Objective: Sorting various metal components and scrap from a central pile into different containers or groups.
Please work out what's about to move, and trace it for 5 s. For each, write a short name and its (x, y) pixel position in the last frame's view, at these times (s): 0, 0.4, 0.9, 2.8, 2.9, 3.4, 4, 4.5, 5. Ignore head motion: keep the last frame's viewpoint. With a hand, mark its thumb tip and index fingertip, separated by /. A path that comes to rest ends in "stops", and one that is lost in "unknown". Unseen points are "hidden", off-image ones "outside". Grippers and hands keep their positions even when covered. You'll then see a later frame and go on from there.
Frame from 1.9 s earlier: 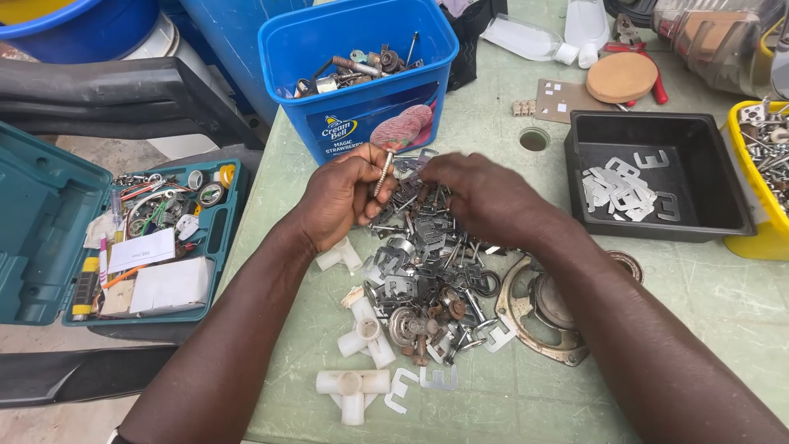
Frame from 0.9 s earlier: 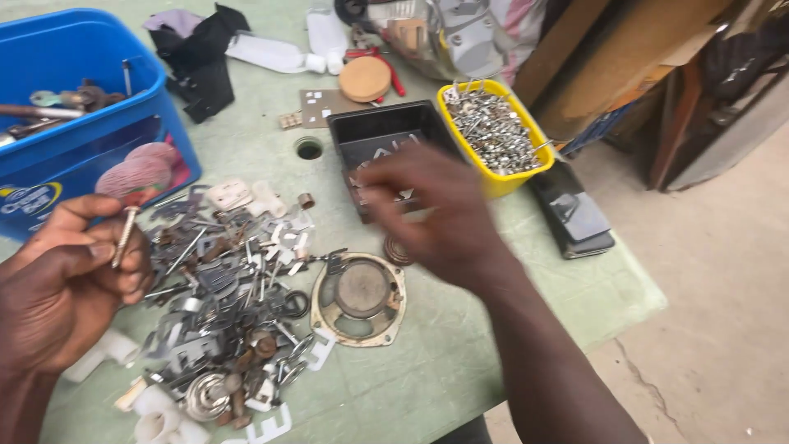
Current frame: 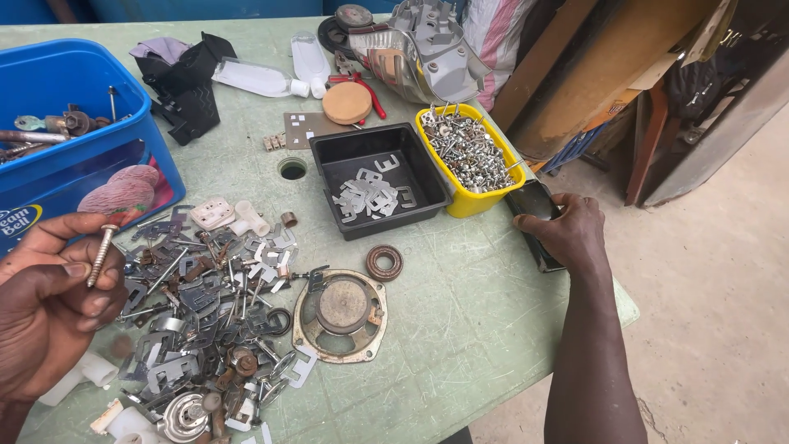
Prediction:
long silver screw with small fasteners: (100, 255) (108, 253) (101, 255) (20, 239) (26, 250) (50, 257) (78, 265) (133, 290) (98, 257)
bunch of thin nails and screws: hidden hidden hidden hidden hidden hidden (241, 231) (244, 265) (262, 331)
left hand: (85, 273)/(102, 229) (93, 272)/(123, 215) (95, 271)/(120, 220) (28, 252)/(56, 228) (25, 266)/(64, 248) (81, 274)/(86, 279) (100, 284)/(116, 278) (154, 305)/(146, 304) (139, 266)/(125, 274)
right hand: (516, 218)/(548, 203) (514, 220)/(557, 199) (513, 220)/(561, 186) unknown

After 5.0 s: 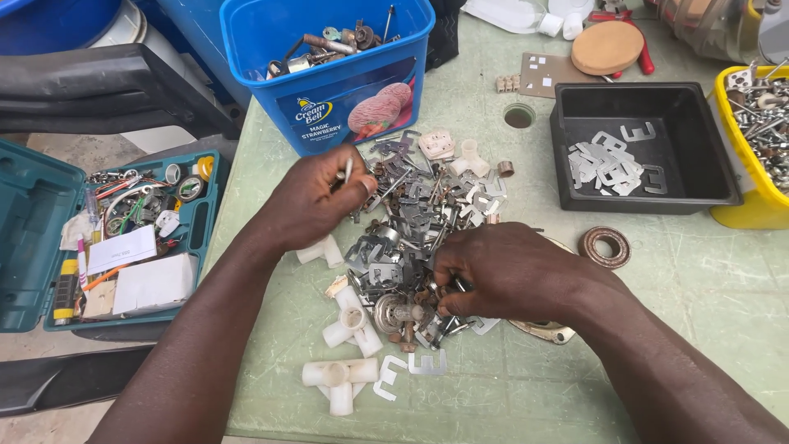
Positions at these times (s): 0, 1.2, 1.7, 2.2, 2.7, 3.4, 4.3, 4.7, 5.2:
long silver screw with small fasteners: (348, 170) (343, 144) (388, 210) (382, 213) (360, 181) (389, 196) (399, 211) (398, 214) (387, 225)
bunch of thin nails and screws: (457, 284) (440, 214) (448, 214) (452, 211) (451, 208) (452, 207) (447, 211) (475, 193) (473, 198)
left hand: (373, 187)/(361, 191) (353, 168)/(371, 158) (380, 211)/(397, 207) (380, 217)/(378, 222) (358, 199)/(378, 188) (385, 196)/(394, 193) (418, 207)/(421, 208) (413, 215)/(410, 216) (395, 231)/(418, 216)
right hand: (441, 304)/(448, 291) (454, 211)/(446, 206) (460, 204)/(454, 199) (457, 204)/(452, 197) (456, 202)/(450, 196) (456, 201)/(450, 196) (448, 213)/(432, 185) (468, 196)/(468, 200) (463, 205)/(463, 203)

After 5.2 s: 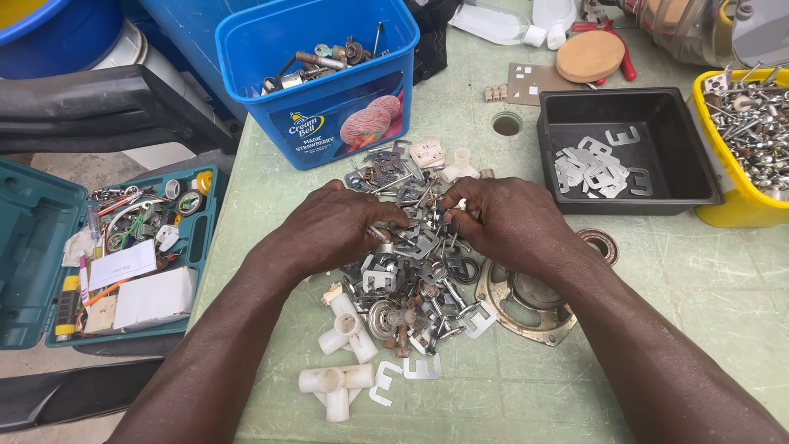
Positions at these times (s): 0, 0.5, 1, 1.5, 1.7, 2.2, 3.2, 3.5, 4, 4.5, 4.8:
long silver screw with small fasteners: (377, 233) (385, 232) (367, 198) (341, 173) (329, 171) (366, 205) (357, 190) (320, 160) hidden hidden hidden
bunch of thin nails and screws: (460, 205) (461, 202) (465, 196) (431, 209) (460, 184) (480, 188) (462, 183) (458, 178) (331, 10) hidden hidden
left hand: (386, 239)/(408, 223) (402, 229)/(395, 229) (381, 203)/(378, 203) (369, 197)/(390, 183) (362, 189)/(382, 184) (388, 205)/(404, 208) (391, 190)/(397, 194) (360, 149)/(368, 154) (321, 52)/outside (349, 182)/(364, 175) (363, 198)/(364, 191)
right hand: (450, 212)/(451, 210) (451, 210)/(454, 211) (461, 199)/(455, 199) (436, 202)/(429, 197) (457, 171)/(453, 174) (482, 168)/(469, 168) (466, 158)/(457, 163) (465, 150)/(456, 156) outside (429, 200)/(419, 201) (454, 210)/(434, 211)

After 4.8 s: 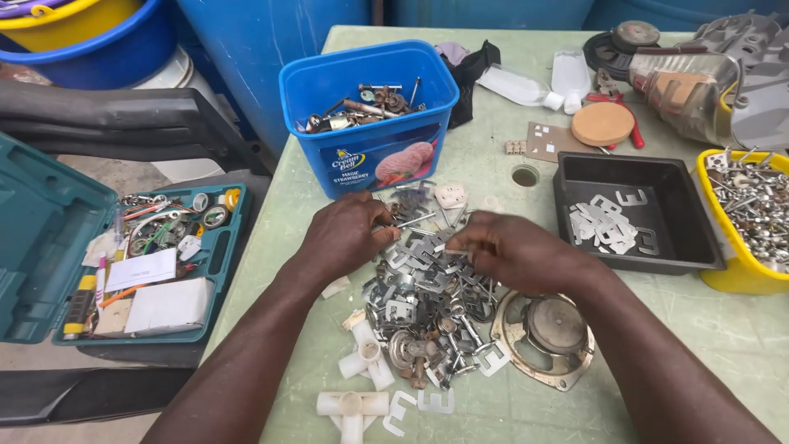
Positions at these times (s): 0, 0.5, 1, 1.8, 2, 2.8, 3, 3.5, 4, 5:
small handful of screws: hidden (400, 223) (388, 199) (366, 212) (365, 213) (368, 221) (353, 206) (391, 222) (366, 207) hidden
bunch of long nails: hidden (483, 210) (489, 237) (464, 227) (480, 214) (425, 220) (413, 225) (444, 217) (457, 205) (461, 237)
left hand: (391, 232)/(391, 226) (404, 221)/(405, 218) (378, 205)/(393, 197) (376, 225)/(377, 227) (377, 226)/(375, 227) (386, 235)/(383, 236) (362, 213)/(374, 212) (399, 228)/(399, 231) (366, 201)/(374, 204) (376, 214)/(371, 220)
right hand: (476, 252)/(457, 251) (500, 224)/(471, 214) (477, 247)/(479, 251) (478, 229)/(460, 229) (486, 214)/(468, 211) (435, 221)/(421, 213) (422, 227)/(414, 221) (442, 223)/(438, 225) (450, 218)/(450, 223) (468, 237)/(447, 244)

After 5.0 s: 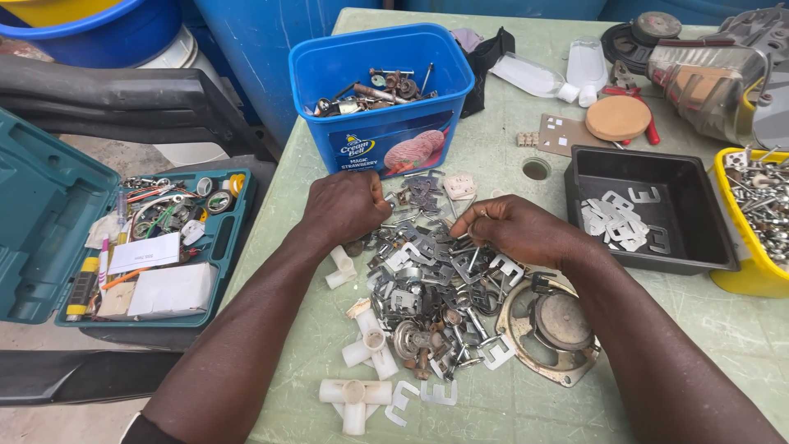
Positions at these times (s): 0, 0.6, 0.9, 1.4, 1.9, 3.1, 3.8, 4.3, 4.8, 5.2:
small handful of screws: hidden (376, 187) (331, 192) hidden hidden hidden hidden hidden hidden hidden
bunch of long nails: (470, 229) (471, 228) (474, 219) (475, 224) (474, 225) (446, 45) hidden hidden hidden hidden
thin metal nail: hidden hidden hidden hidden hidden hidden hidden (400, 217) (396, 195) (363, 113)
left hand: (383, 203)/(378, 209) (366, 192)/(393, 168) (321, 186)/(342, 191) (327, 171)/(326, 179) (327, 176)/(321, 180) (348, 93)/(340, 60) (389, 205)/(404, 197) (396, 216)/(399, 219) (397, 200)/(403, 191) (356, 118)/(364, 104)
right hand: (477, 229)/(455, 236) (481, 225)/(461, 235) (478, 226)/(459, 241) (473, 229)/(461, 244) (474, 227)/(464, 243) outside/(444, 4) (448, 211)/(435, 205) (452, 242)/(448, 236) (460, 202)/(460, 205) (457, 221)/(465, 223)

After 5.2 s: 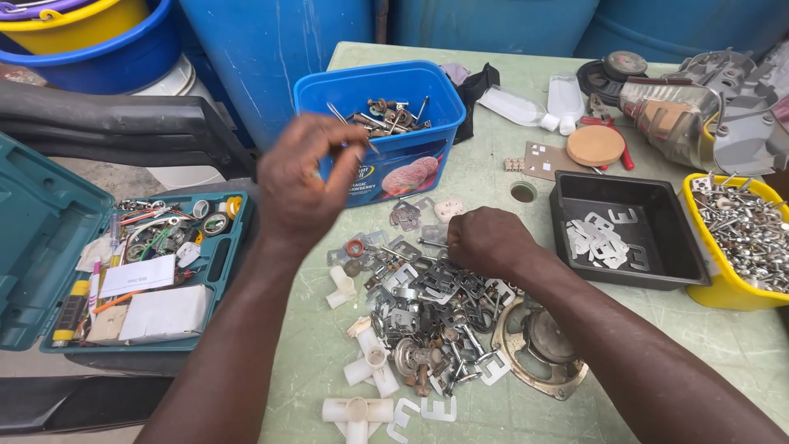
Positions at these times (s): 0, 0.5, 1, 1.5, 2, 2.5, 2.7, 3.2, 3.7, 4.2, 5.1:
bunch of long thin bolts: (434, 244) (478, 191) (516, 183) (494, 215) (493, 210) (491, 205) (489, 201) (472, 221) (477, 215) (479, 220) (463, 225)
few small screws: hidden hidden (387, 221) (385, 222) (385, 235) (385, 246) (386, 245) (390, 242) (395, 239) (369, 206) hidden
small white plastic pipe fitting: (495, 229) (495, 229) (495, 229) (493, 225) (454, 177) stops
left hand: (362, 149)/(370, 137) (410, 206)/(430, 197) (388, 224)/(400, 225) (388, 231)/(399, 233) (376, 246)/(388, 243) (379, 253)/(384, 255) (388, 255)/(389, 256) (386, 254)/(391, 258) (387, 242)/(394, 241) (369, 213)/(391, 193) (395, 238)/(392, 247)
right hand: (452, 243)/(459, 245) (494, 214)/(488, 210) (519, 205)/(495, 180) (483, 224)/(494, 212) (490, 211)/(490, 210) (490, 210)/(483, 206) (491, 198)/(478, 192) (478, 228)/(465, 228) (470, 229)/(465, 227) (472, 209)/(453, 207) (455, 235)/(451, 239)

